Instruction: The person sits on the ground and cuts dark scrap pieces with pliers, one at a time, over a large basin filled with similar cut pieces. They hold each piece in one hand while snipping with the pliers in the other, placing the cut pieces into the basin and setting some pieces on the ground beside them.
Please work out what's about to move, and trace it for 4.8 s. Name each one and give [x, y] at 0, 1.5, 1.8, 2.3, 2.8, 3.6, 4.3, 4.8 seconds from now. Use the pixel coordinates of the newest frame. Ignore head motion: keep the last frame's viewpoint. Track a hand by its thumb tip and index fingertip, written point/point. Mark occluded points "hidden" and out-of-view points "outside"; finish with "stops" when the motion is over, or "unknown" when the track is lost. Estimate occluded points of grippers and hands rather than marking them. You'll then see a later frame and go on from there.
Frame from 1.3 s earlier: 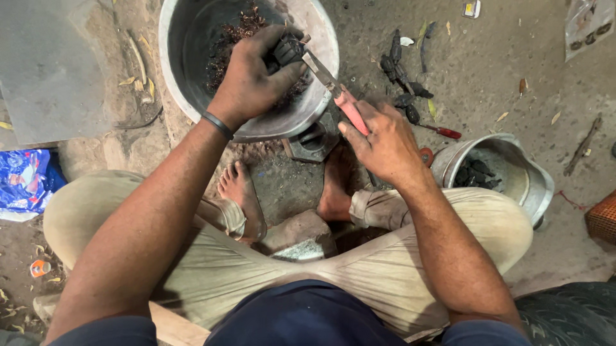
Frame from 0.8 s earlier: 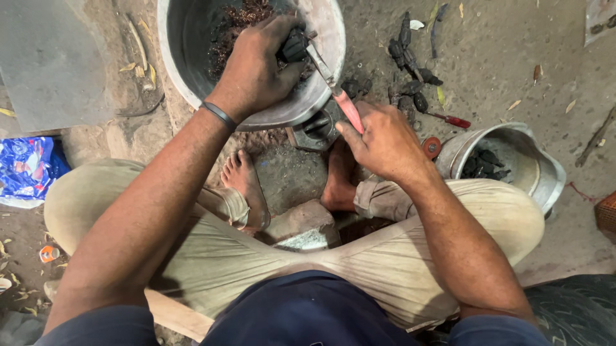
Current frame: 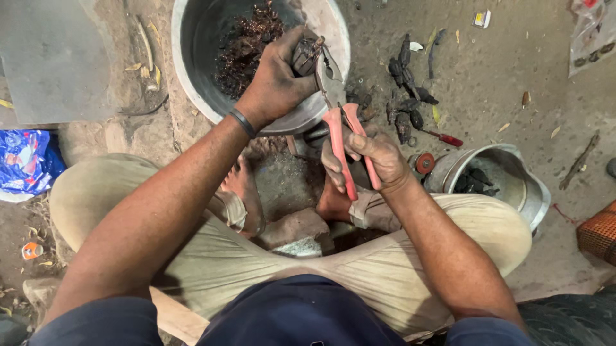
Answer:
pink-handled pliers: [338, 106] [349, 96] [348, 93] [340, 103] [346, 103] [351, 93] [342, 96] [345, 95]
dark motor rotor with copper wire: [305, 55] [300, 44] [304, 49] [306, 58] [320, 45] [330, 36] [306, 42] [315, 53]
left hand: [329, 73]/[322, 40] [314, 65]/[305, 31] [312, 67]/[304, 29] [296, 79]/[297, 41] [311, 61]/[313, 33] [337, 55]/[330, 22] [306, 60]/[301, 23] [327, 71]/[323, 39]
right hand: [355, 135]/[353, 154] [352, 135]/[344, 128] [349, 132]/[357, 123] [339, 138]/[364, 147] [354, 130]/[348, 141] [368, 119]/[363, 139] [342, 134]/[341, 119] [352, 131]/[346, 141]

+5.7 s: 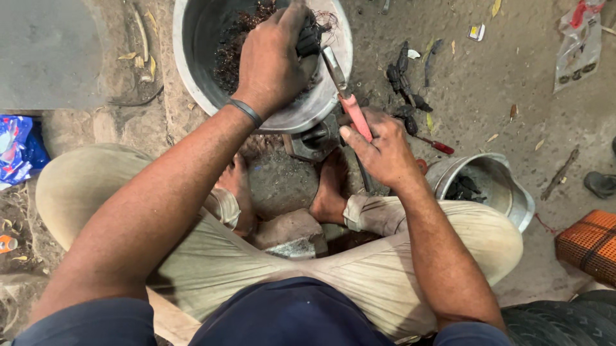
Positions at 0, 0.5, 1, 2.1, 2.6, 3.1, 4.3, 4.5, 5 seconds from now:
pink-handled pliers: [345, 94] [347, 92] [341, 101] [345, 99] [370, 81] [356, 84] [324, 100] [338, 87] [341, 94]
dark motor rotor with copper wire: [308, 37] [310, 49] [308, 56] [311, 49] [327, 42] [342, 36] [278, 31] [293, 43] [306, 49]
left hand: [308, 58]/[303, 6] [301, 66]/[302, 29] [294, 61]/[298, 40] [298, 65]/[301, 36] [324, 42]/[324, 37] [352, 67]/[358, 37] [300, 46]/[282, 17] [308, 60]/[295, 23] [304, 71]/[307, 40]
right hand: [344, 131]/[352, 123] [346, 127]/[354, 112] [339, 140]/[357, 130] [343, 135]/[351, 122] [365, 107]/[372, 103] [370, 116]/[345, 97] [324, 137]/[324, 120] [337, 125]/[342, 105] [340, 124]/[349, 111]

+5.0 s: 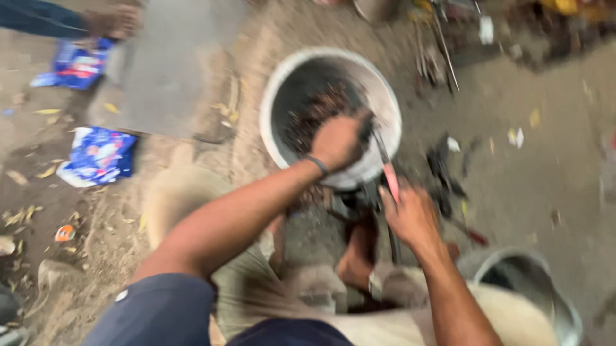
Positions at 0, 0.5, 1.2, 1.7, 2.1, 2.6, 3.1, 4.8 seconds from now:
dark motor rotor with copper wire: [365, 126] [368, 125] [359, 120] [358, 130] [359, 130] [359, 130] [327, 111] [346, 128]
left hand: [359, 142]/[367, 119] [379, 145]/[379, 117] [363, 133]/[356, 103] [353, 141]/[354, 113] [352, 142]/[354, 115] [364, 140]/[368, 111] [335, 120]/[328, 103] [333, 135]/[350, 121]
right hand: [383, 191]/[393, 182] [396, 196]/[391, 212] [376, 194]/[377, 186] [372, 189]/[382, 173] [372, 188]/[382, 179] [387, 189]/[376, 201] [379, 185]/[372, 193] [402, 191]/[405, 164]

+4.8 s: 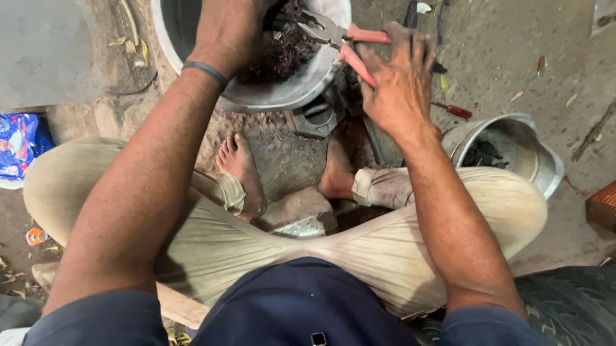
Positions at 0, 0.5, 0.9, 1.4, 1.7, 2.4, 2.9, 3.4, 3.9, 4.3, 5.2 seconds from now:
pink-handled pliers: [346, 41] [332, 54] [334, 58] [332, 48] [332, 50] [338, 45] [331, 50] [333, 49] [322, 57] [319, 60] [340, 48]
dark motor rotor with copper wire: [274, 16] [273, 12] [272, 9] [270, 5] outside outside outside [273, 3] outside [262, 1] [287, 2]
right hand: [362, 82]/[358, 45] [352, 90]/[356, 74] [347, 95]/[348, 71] [342, 86]/[344, 55] [340, 88]/[346, 63] [337, 84]/[343, 66] [334, 87]/[333, 83] [336, 84]/[336, 90] [328, 93]/[339, 102] [324, 99]/[336, 100] [337, 88]/[347, 82]

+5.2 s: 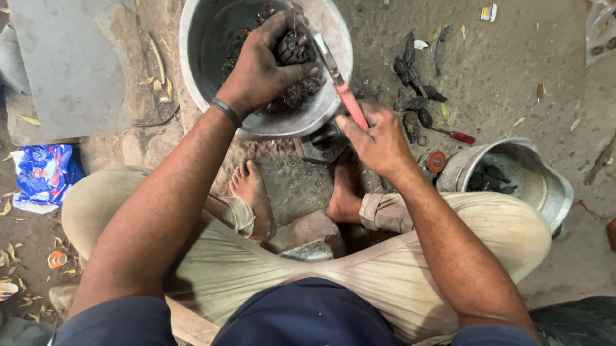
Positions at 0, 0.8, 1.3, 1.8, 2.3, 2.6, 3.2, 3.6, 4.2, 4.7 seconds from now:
pink-handled pliers: [341, 86] [328, 100] [324, 111] [322, 102] [326, 97] [336, 91] [344, 87] [321, 98] [316, 96] [337, 91]
dark motor rotor with copper wire: [294, 49] [298, 52] [289, 54] [286, 48] [291, 51] [292, 44] [291, 44] [275, 32] [265, 25] [270, 14]
left hand: [316, 74]/[305, 36] [279, 66]/[283, 26] [295, 68]/[295, 28] [311, 60]/[298, 27] [278, 56]/[284, 22] [314, 63]/[299, 13] [310, 53]/[304, 26] [282, 15]/[284, 31] [284, 16]/[277, 14] [292, 21]/[289, 18]
right hand: [339, 120]/[349, 114] [331, 136]/[339, 131] [333, 145]/[333, 161] [336, 140]/[329, 149] [328, 132]/[337, 128] [358, 120]/[350, 141] [360, 118]/[355, 140] [332, 130]/[325, 143] [325, 129]/[322, 138] [341, 125]/[337, 127]

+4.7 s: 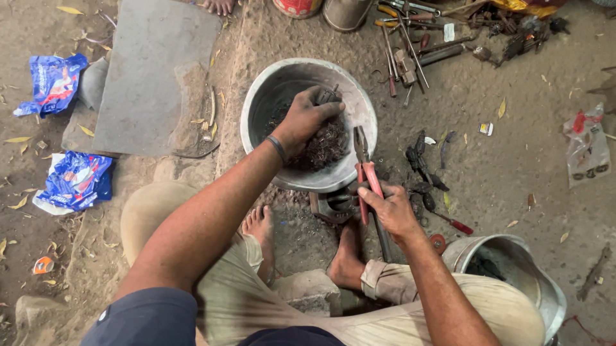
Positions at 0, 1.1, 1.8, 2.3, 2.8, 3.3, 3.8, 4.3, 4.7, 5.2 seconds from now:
pink-handled pliers: [364, 164] [361, 182] [359, 189] [361, 185] [358, 182] [358, 166] [350, 170] [349, 172] [347, 177] [367, 161]
dark motor rotor with copper wire: [327, 99] [339, 138] [335, 147] [337, 147] [338, 141] [337, 124] [310, 114] [325, 124] [319, 118] [327, 108]
left hand: [343, 107]/[340, 104] [349, 119]/[353, 142] [353, 132]/[353, 150] [355, 137]/[351, 148] [354, 130]/[350, 143] [334, 102]/[343, 124] [302, 79]/[315, 97] [321, 99]/[333, 114] [314, 98]/[324, 108] [341, 110]/[339, 107]
right hand: [363, 192]/[358, 193] [374, 216]/[363, 209] [375, 220]/[364, 218] [371, 215]/[371, 218] [364, 210]/[371, 214] [352, 190]/[357, 165] [344, 195]/[353, 183] [345, 197]/[345, 203] [346, 203]/[345, 206] [364, 189]/[369, 178]

